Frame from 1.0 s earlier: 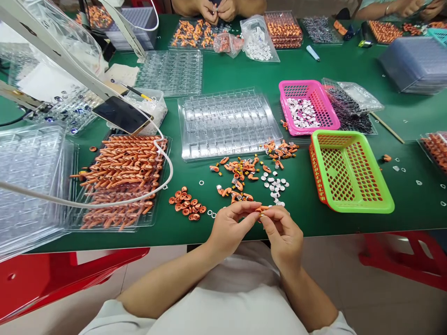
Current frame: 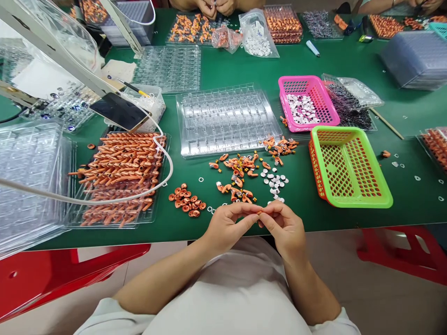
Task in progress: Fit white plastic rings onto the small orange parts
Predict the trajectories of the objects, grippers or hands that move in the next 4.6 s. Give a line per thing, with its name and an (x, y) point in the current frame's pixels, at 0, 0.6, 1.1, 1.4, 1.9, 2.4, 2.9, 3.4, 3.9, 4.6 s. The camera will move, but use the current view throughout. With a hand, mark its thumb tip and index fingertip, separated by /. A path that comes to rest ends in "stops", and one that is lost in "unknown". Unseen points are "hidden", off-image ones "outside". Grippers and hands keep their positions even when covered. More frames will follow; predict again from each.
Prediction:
right hand: (262, 214)/(263, 214) (261, 214)/(260, 215) (262, 212)/(259, 213) (260, 213)/(259, 215) (261, 213)/(260, 216) (260, 217)/(262, 222) (259, 216)/(260, 221) (256, 225)/(253, 221) (261, 219)/(261, 214) (264, 216)/(264, 210)

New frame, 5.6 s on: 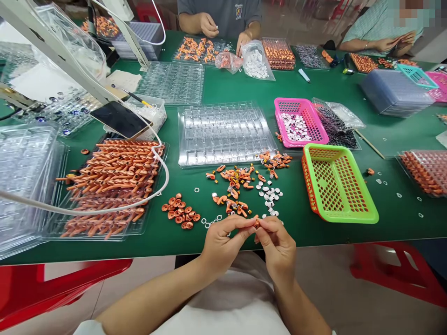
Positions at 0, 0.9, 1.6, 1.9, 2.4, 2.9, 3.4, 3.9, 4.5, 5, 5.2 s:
small orange plastic part: (256, 224) (258, 232) (257, 235) (258, 236) (257, 235) (256, 236) (255, 234) (253, 233) (251, 231) stops
left hand: (253, 228)/(258, 224) (257, 239)/(261, 233) (251, 239)/(260, 236) (251, 238)/(260, 238) (251, 238)/(260, 238) (249, 238)/(258, 240) (245, 235)/(259, 236) (242, 236)/(256, 236) (243, 233)/(253, 235) (247, 232)/(257, 230) (249, 232)/(258, 229)
right hand: (259, 230)/(257, 226) (262, 235)/(260, 230) (262, 238)/(259, 232) (262, 238)/(259, 232) (261, 240)/(260, 232) (260, 240)/(258, 234) (258, 242)/(255, 233) (256, 241)/(253, 233) (254, 237)/(248, 233) (259, 237)/(250, 226) (258, 236)/(251, 225)

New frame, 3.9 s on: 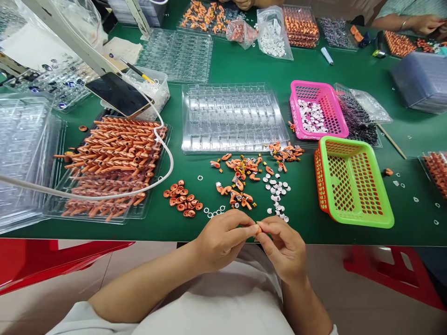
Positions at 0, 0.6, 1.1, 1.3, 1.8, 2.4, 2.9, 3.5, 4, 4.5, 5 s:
left hand: (247, 231)/(263, 233) (248, 229)/(259, 231) (253, 228)/(264, 227) (255, 228)/(265, 226) (257, 231)/(261, 230) (257, 234)/(264, 229) (254, 231)/(263, 230) (248, 232)/(263, 233) (249, 229)/(262, 233) (253, 227)/(260, 229) (261, 224)/(264, 222)
right hand: (260, 236)/(259, 229) (259, 233)/(253, 228) (264, 234)/(256, 221) (264, 232)/(257, 221) (263, 231)/(259, 217) (260, 234)/(251, 229) (261, 233)/(252, 223) (263, 234)/(254, 219) (261, 234)/(253, 219) (264, 234)/(258, 220) (263, 227)/(261, 211)

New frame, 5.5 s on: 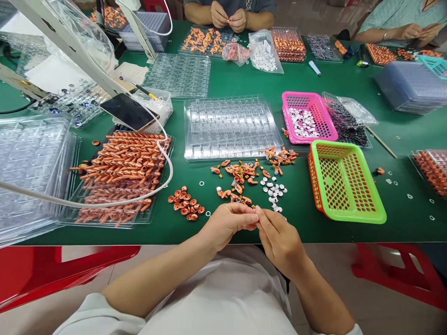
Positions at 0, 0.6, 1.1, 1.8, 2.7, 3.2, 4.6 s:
small orange plastic part: (256, 214) (261, 221) (261, 226) (259, 221) (258, 217) (252, 217) (251, 213)
left hand: (260, 217)/(256, 216) (264, 229)/(257, 224) (261, 231)/(254, 227) (258, 226)/(261, 227) (262, 221)/(261, 219) (253, 215)/(250, 218) (252, 217)/(252, 217)
right hand: (260, 226)/(256, 207) (266, 227)/(261, 219) (266, 230)/(263, 225) (264, 229)/(261, 223) (266, 225)/(259, 216) (258, 223)/(254, 218) (255, 224)/(252, 209)

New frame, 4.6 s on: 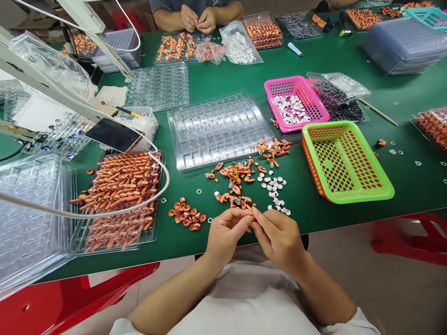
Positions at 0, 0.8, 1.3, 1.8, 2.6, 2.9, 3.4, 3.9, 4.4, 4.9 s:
small orange plastic part: (250, 213) (249, 216) (254, 211) (256, 211) (258, 221) (257, 222) (253, 220) (255, 218) stops
right hand: (256, 223)/(249, 209) (254, 222)/(247, 208) (253, 220)/(246, 205) (258, 220)/(250, 206) (264, 229)/(254, 213) (263, 228)/(253, 213) (258, 235)/(248, 220) (259, 226)/(254, 217) (265, 221)/(258, 211) (261, 222)/(254, 214)

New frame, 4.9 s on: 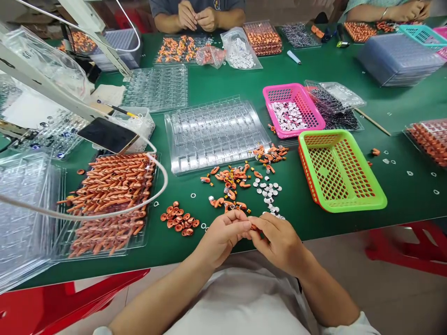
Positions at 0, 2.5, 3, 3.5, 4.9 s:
small orange plastic part: (252, 226) (51, 223) (67, 219) hidden hidden
left hand: (253, 222)/(249, 223) (54, 226)/(64, 221) (65, 220)/(78, 216) (121, 233)/(116, 226) (243, 218)/(247, 211)

